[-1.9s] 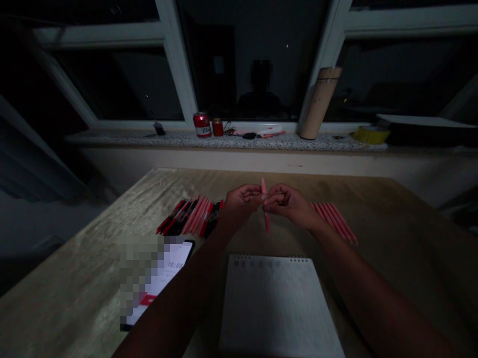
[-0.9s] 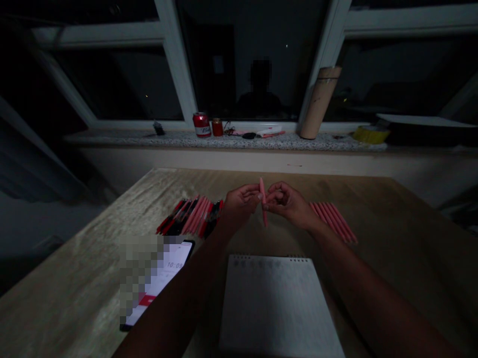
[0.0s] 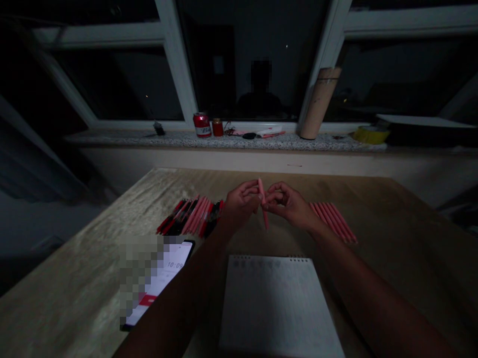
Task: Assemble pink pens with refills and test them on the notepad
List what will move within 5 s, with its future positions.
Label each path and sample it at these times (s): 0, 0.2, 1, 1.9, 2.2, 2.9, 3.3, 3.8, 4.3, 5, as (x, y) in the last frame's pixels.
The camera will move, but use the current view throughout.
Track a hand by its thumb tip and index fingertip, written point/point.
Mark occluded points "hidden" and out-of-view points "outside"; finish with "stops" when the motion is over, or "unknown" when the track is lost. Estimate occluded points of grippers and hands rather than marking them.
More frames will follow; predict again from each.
left hand: (264, 196)/(261, 185) (266, 198)/(260, 185) (265, 199)/(259, 186) (267, 199)/(261, 186) (267, 199)/(261, 187) (266, 199)/(260, 186) (266, 198)/(261, 186) (266, 199)/(260, 186) (261, 193)/(249, 179) (266, 196)/(253, 183)
right hand: (265, 207)/(271, 195) (265, 208)/(271, 195) (265, 207)/(271, 194) (263, 211)/(268, 195) (266, 209)/(268, 195) (267, 208)/(269, 196) (265, 210)/(268, 194) (264, 210)/(268, 194) (271, 202)/(275, 190) (291, 177)/(282, 184)

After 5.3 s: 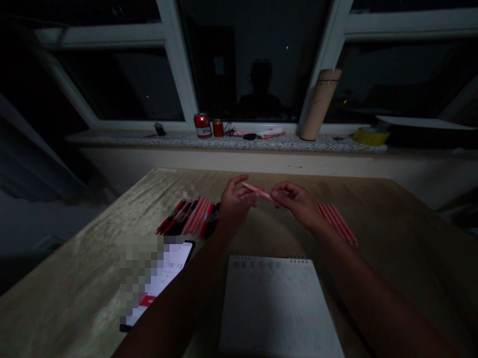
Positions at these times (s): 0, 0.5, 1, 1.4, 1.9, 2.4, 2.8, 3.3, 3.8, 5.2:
pink pen: (264, 194) (264, 199) (264, 200) (264, 200) (264, 204) (263, 204) (263, 206) (264, 207) (264, 208) (280, 191)
left hand: (262, 193)/(248, 179) (265, 194)/(262, 191) (266, 195)/(262, 187) (267, 197)/(263, 189) (268, 197)/(266, 194) (265, 195)/(264, 193) (267, 197)/(268, 200) (268, 201)/(265, 198) (268, 200)/(267, 198) (268, 202)/(265, 205)
right hand: (274, 194)/(274, 194) (262, 207)/(267, 206) (262, 209)/(265, 209) (263, 211)/(262, 211) (262, 213)/(267, 213) (261, 213)/(263, 212) (262, 215)/(269, 218) (262, 216)/(269, 219) (263, 216)/(266, 220) (283, 190)/(285, 183)

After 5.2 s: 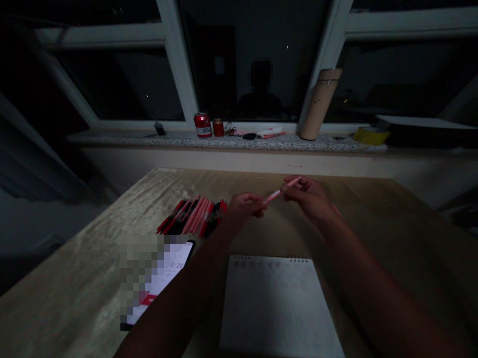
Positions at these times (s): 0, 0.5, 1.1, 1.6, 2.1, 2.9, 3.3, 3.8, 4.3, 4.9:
pink pen: (280, 191) (277, 203) (277, 201) (285, 209) (290, 215) (290, 214) (290, 211) (294, 207) (302, 224) (311, 245)
left hand: (268, 202)/(265, 205) (278, 216)/(278, 225) (279, 217)/(279, 225) (283, 222)/(281, 229) (285, 231)/(287, 230) (287, 232)/(286, 238) (285, 231)/(285, 234) (283, 234)/(281, 232) (290, 247)/(285, 249) (278, 261)/(275, 255)
right hand: (284, 190)/(285, 183) (277, 191)/(273, 190) (276, 193)/(275, 196) (292, 177)/(290, 193) (293, 186)/(298, 197) (294, 183)/(300, 197) (297, 176)/(299, 196) (283, 195)/(281, 212) (313, 193)/(308, 209) (291, 251)/(299, 252)

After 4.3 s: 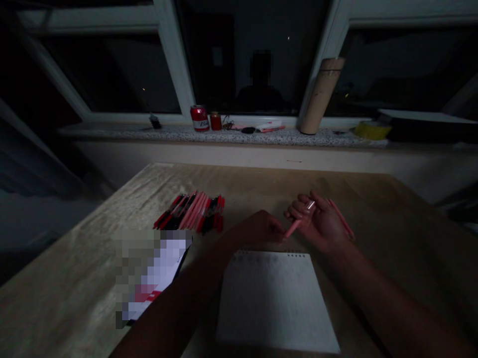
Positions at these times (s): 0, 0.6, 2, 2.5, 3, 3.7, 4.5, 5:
pink pen: (300, 220) (308, 241) (313, 248) stops
left hand: (287, 243)/(282, 244) (275, 256)/(272, 250) (287, 257)/(269, 254) (283, 259)/(270, 255) stops
right hand: (311, 189)/(306, 205) (288, 247)/(296, 247) (288, 248)/(301, 257) stops

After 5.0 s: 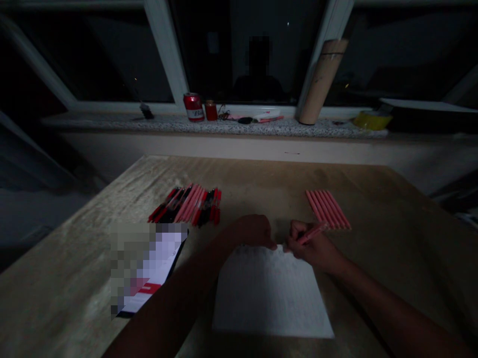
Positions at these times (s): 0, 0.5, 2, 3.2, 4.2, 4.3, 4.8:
pink pen: (307, 238) (311, 234) (295, 222) (276, 216) (342, 193) (346, 196) (345, 208)
left hand: (276, 250)/(265, 246) (276, 250)/(265, 246) (275, 238)/(265, 243) (261, 200)/(259, 210) (276, 210)/(265, 223) stops
right hand: (285, 242)/(297, 246) (287, 237)/(300, 243) (320, 202)/(304, 217) (292, 230)/(288, 227) (349, 207)/(346, 206) (353, 208)/(353, 209) (351, 215)/(350, 217)

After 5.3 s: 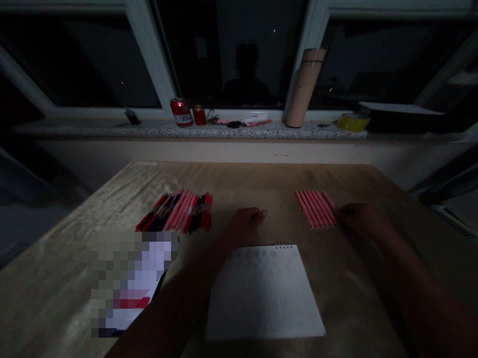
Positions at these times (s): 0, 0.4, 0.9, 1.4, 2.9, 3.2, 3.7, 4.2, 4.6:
right hand: (338, 215)/(339, 216) (338, 215)/(336, 215) (337, 215)/(335, 215) (337, 215)/(334, 214) (312, 211)/(308, 210) (273, 236)/(270, 238) stops

